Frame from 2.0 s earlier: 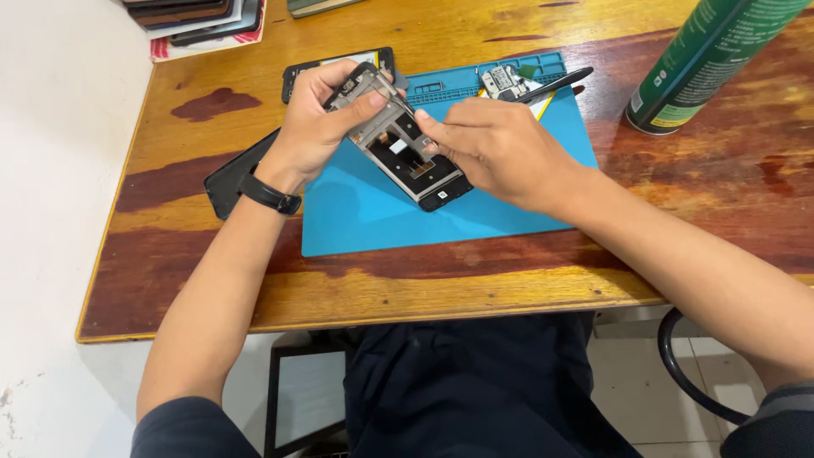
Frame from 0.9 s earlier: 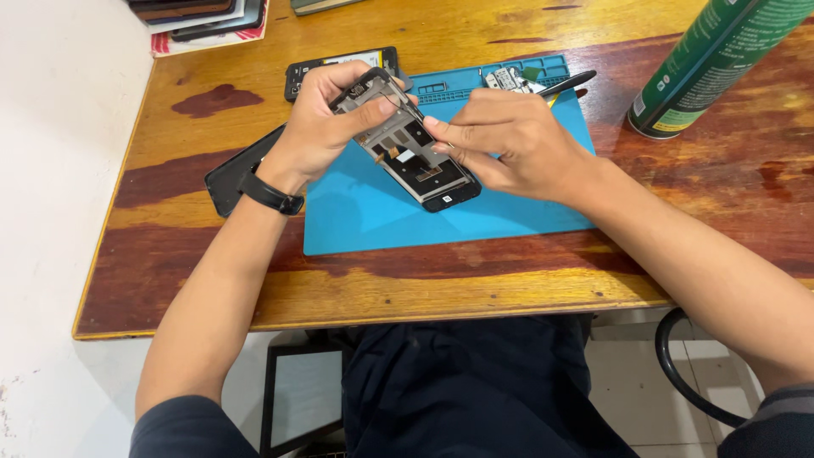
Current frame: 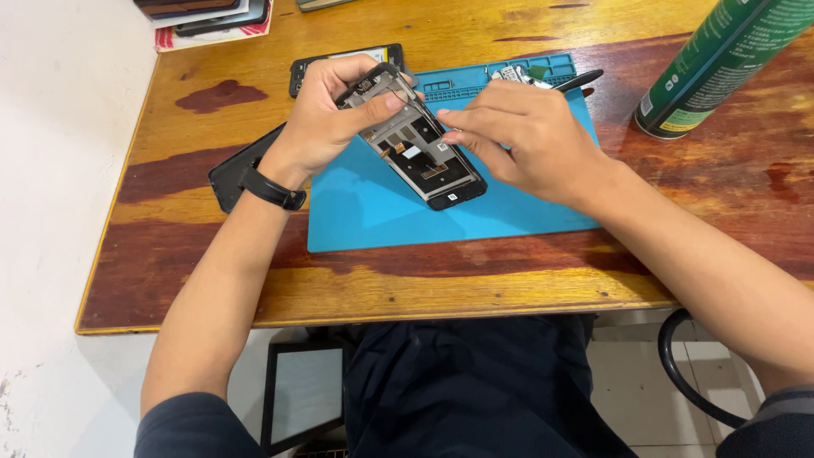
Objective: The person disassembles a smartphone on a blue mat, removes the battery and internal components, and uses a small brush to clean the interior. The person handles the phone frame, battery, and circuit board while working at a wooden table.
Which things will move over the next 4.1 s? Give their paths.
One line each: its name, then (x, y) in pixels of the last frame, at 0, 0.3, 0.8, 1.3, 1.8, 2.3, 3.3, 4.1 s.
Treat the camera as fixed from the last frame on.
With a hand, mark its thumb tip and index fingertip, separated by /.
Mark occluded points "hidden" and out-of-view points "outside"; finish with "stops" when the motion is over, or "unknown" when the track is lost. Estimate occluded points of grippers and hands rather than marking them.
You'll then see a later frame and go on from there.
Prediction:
phone frame with exposed metal interior: (412, 139) (415, 140) (417, 139) (420, 143) (419, 143) (416, 140) (419, 144) (427, 152)
left hand: (400, 102)/(407, 91) (406, 104)/(410, 95) (412, 103)/(413, 94) (421, 113)/(422, 100) (420, 112)/(421, 101) (422, 110)/(423, 96) (425, 117)/(428, 102) (442, 134)/(440, 120)
right hand: (449, 139)/(445, 117) (460, 126)/(487, 126) (449, 122)/(466, 144) (456, 112)/(464, 139) (454, 111)/(464, 135) (443, 129)/(472, 142) (442, 124)/(476, 139) (456, 111)/(479, 126)

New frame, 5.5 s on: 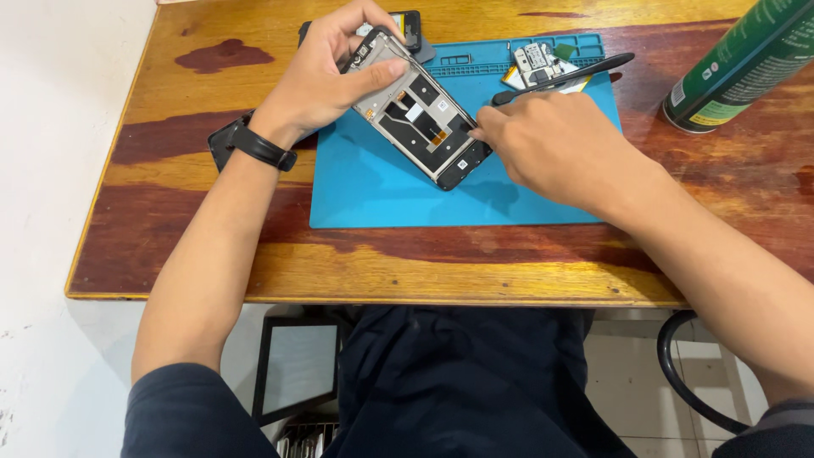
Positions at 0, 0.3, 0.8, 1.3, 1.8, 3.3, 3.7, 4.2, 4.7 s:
phone frame with exposed metal interior: (415, 111) (417, 112) (425, 116) (412, 120) (419, 130) (405, 165) (419, 172) (429, 165) (420, 139)
left hand: (404, 68)/(399, 45) (403, 71)/(393, 47) (428, 84)/(413, 58) (391, 82)/(376, 58) (393, 99)/(382, 74) (428, 149)/(437, 140) (445, 168)/(457, 144) (455, 224)/(419, 103) (396, 213)/(452, 82)
right hand: (479, 135)/(506, 135) (475, 133)/(503, 131) (479, 125)/(502, 124) (508, 109)/(509, 100) (525, 118)/(507, 107) (499, 127)/(480, 122) (500, 134)/(487, 130) (503, 131)/(486, 129) (485, 158)/(462, 148)

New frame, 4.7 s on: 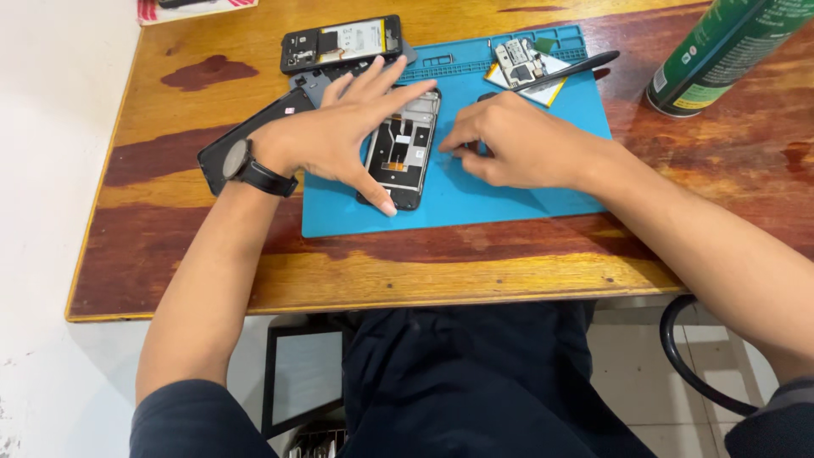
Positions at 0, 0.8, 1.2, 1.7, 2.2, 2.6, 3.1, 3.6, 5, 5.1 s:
left hand: (384, 220)/(429, 87) (402, 219)/(421, 105) (407, 221)/(426, 108) (405, 220)/(426, 109) (405, 220)/(425, 109) (402, 220)/(423, 107) (402, 217)/(424, 106) (401, 217)/(421, 105) stops
right hand: (467, 159)/(444, 151) (454, 157)/(445, 149) (450, 161)/(441, 152) (449, 168)/(441, 162) (453, 155)/(447, 137) (448, 161)/(458, 149) (450, 157)/(441, 139) (446, 139)/(444, 131) (436, 149)/(439, 145) (438, 157)/(437, 151)

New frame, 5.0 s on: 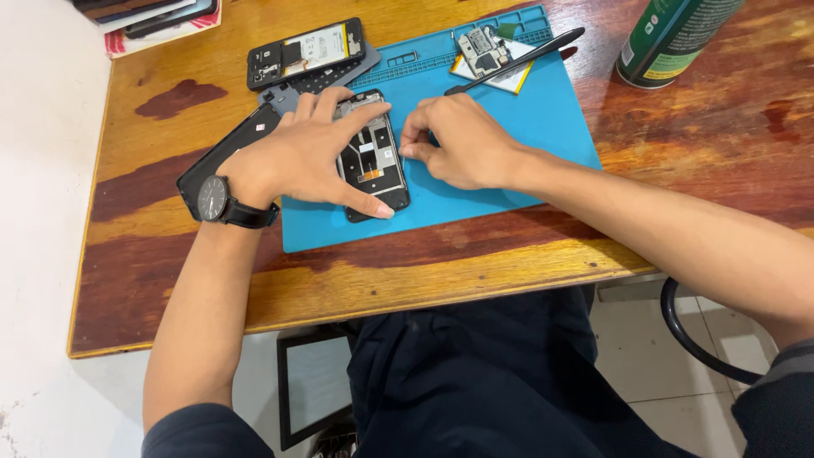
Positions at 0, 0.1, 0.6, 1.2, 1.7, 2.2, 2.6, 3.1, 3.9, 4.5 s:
phone frame with exposed metal interior: (371, 155) (373, 156) (372, 157) (366, 164) (366, 164) (365, 165) (366, 164) (365, 164) (359, 172) (353, 177)
black phone back cover with white label: (224, 154) (224, 154) (224, 154) (224, 154) (224, 154) (224, 154) (224, 154) (224, 154) (205, 186) (198, 193)
left hand: (381, 226)/(385, 108) (380, 225)/(385, 111) (381, 226)/(384, 111) (382, 224)/(364, 115) (380, 224)/(363, 114) (382, 225)/(362, 114) (381, 226)/(361, 115) (379, 226)/(359, 115) (388, 209)/(323, 133) (387, 203)/(308, 151)
right hand: (407, 151)/(411, 147) (409, 159)/(409, 154) (411, 163)/(415, 159) (411, 177)/(412, 171) (410, 177)/(412, 172) (412, 183)/(415, 178) (411, 194)/(414, 188) (411, 184)/(414, 180) (417, 179)/(422, 174) (425, 168)/(427, 164)

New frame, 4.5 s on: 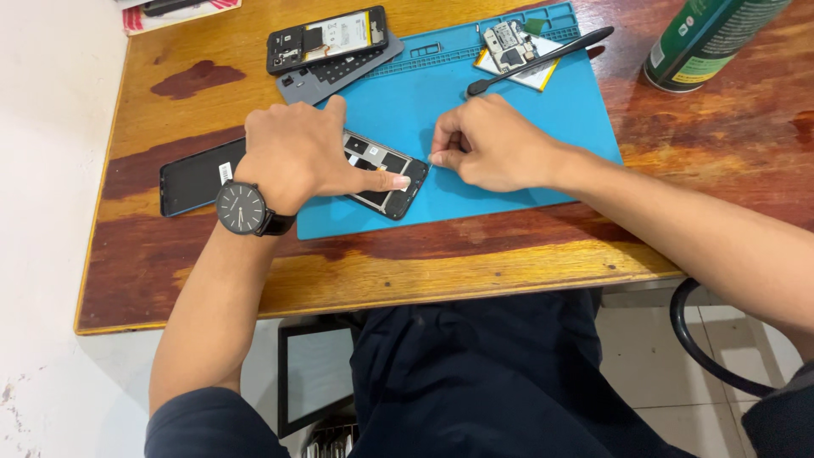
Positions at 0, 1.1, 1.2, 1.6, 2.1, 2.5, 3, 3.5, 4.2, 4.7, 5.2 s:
phone frame with exposed metal interior: (368, 167) (367, 168) (367, 168) (366, 167) (367, 167) (365, 167) (363, 168) (366, 165) (370, 146) (370, 151) (368, 157)
left hand: (401, 195)/(322, 139) (404, 193)/(321, 139) (403, 192)/(321, 139) (404, 191)/(321, 138) (404, 189)/(321, 138) (403, 190)/(320, 137) (385, 207)/(317, 139) (375, 214)/(316, 138) (400, 187)/(315, 138) (380, 192)/(316, 136) (380, 198)/(304, 164)
right hand: (440, 161)/(442, 157) (439, 158)/(444, 152) (440, 162)/(445, 157) (438, 159)/(443, 155) (443, 143)/(451, 141) (434, 162)/(442, 153) (445, 138)/(452, 133) (440, 171)/(445, 167) (447, 159)/(451, 153) (448, 156)/(452, 150) (449, 151)/(451, 141)

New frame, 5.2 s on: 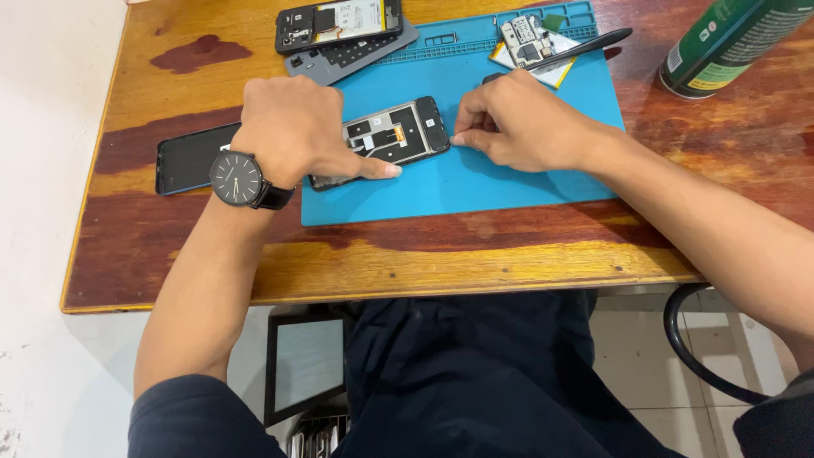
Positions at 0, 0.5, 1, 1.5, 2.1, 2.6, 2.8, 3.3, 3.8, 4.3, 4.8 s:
phone frame with exposed metal interior: (378, 142) (376, 145) (381, 154) (392, 157) (397, 151) (397, 113) (400, 114) (395, 105) (403, 109) stops
thin metal pin tool: hidden (450, 142) (450, 129) (449, 115) (459, 80) (457, 81) (456, 82) (452, 84) (460, 71) (453, 82) (460, 61)
left hand: (388, 186)/(311, 146) (390, 187)/(310, 148) (409, 189)/(322, 152) (437, 155)/(383, 108) (450, 135)/(415, 75) (453, 96)/(392, 50) (456, 98)/(395, 55) (451, 85)/(380, 42) (455, 106)/(388, 44) (457, 107)/(391, 50) (466, 90)/(393, 43)
right hand: (461, 141)/(463, 132) (460, 144)/(463, 136) (458, 125)/(460, 117) (464, 113)/(459, 108) (469, 76)/(476, 80) (471, 73)/(472, 70) (473, 78)/(475, 68) (465, 87)/(469, 79) (473, 73)/(469, 51) (469, 79)/(469, 73) (479, 67)/(474, 52)

